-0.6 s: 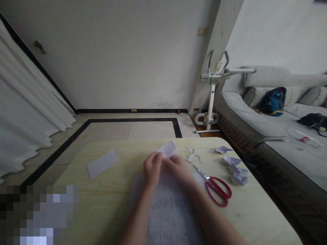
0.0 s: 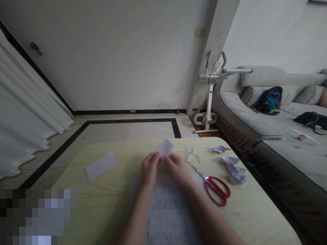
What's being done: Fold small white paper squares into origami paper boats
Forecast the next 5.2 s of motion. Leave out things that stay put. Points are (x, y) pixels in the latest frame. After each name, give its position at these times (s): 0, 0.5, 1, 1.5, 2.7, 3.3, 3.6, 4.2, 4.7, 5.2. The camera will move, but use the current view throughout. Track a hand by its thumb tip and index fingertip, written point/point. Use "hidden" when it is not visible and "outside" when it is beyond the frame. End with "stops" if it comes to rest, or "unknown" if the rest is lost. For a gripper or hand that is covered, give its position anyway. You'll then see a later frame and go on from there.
small white paper square: (165, 149) (167, 148) (168, 147) (166, 147) (169, 149) (162, 159) (162, 159) (165, 162) (171, 155) (168, 157)
left hand: (160, 154)/(162, 157) (165, 156)/(165, 158) (168, 157)/(168, 162) (165, 157)/(167, 162) (168, 161)/(169, 152) (162, 155)/(161, 154) (161, 154)/(162, 154) (161, 155)/(163, 157) (166, 157)/(165, 155) (163, 156)/(164, 156)
right hand: (165, 157)/(164, 163) (167, 156)/(167, 160) (169, 155)/(170, 160) (182, 148)/(181, 152) (173, 153)/(171, 153) (167, 156)/(166, 158) (168, 155)/(167, 157) (168, 155)/(169, 160) (176, 150)/(175, 154) (170, 156)/(170, 154)

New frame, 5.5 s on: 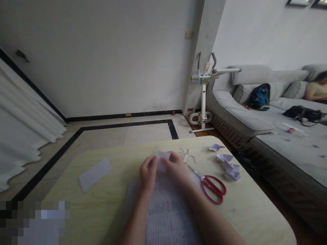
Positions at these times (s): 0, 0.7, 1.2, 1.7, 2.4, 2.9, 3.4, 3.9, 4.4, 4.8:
right hand: (163, 159)/(162, 158) (165, 160)/(161, 154) (167, 157)/(168, 149) (165, 160)/(163, 159) (165, 160)/(163, 160) (165, 161)/(163, 161) (167, 159)/(164, 159) stops

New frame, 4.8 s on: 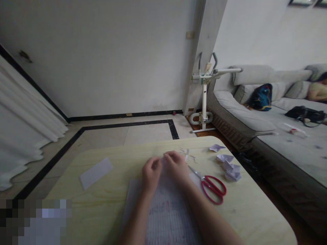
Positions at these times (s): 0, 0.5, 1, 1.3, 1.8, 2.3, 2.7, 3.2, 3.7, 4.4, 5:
small white paper square: (163, 163) (165, 162) (167, 162) (168, 160) (170, 158) (164, 160) (162, 162) (161, 159) (159, 158) stops
left hand: (161, 161)/(161, 160) (161, 161)/(162, 160) (162, 161)/(162, 162) (161, 161)/(162, 162) (156, 159)/(158, 160) (157, 158)/(159, 160) (160, 158)/(159, 158) (159, 157)/(158, 156) stops
right hand: (167, 156)/(164, 157) (168, 155)/(166, 155) (172, 152)/(169, 153) (174, 151)/(172, 152) (176, 149)/(174, 150) (171, 151)/(168, 153) (167, 154)/(166, 153) (168, 157)/(166, 155) (167, 160)/(162, 151) (165, 161)/(161, 150) (162, 162)/(159, 154)

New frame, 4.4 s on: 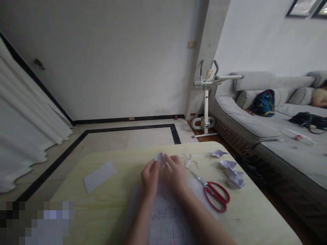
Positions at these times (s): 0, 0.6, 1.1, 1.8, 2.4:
small white paper square: (160, 160) (161, 162) (165, 164) stops
right hand: (167, 165)/(164, 154) (165, 166)/(162, 158) (168, 159)/(166, 160) (167, 160)/(165, 161) (167, 161)/(165, 162)

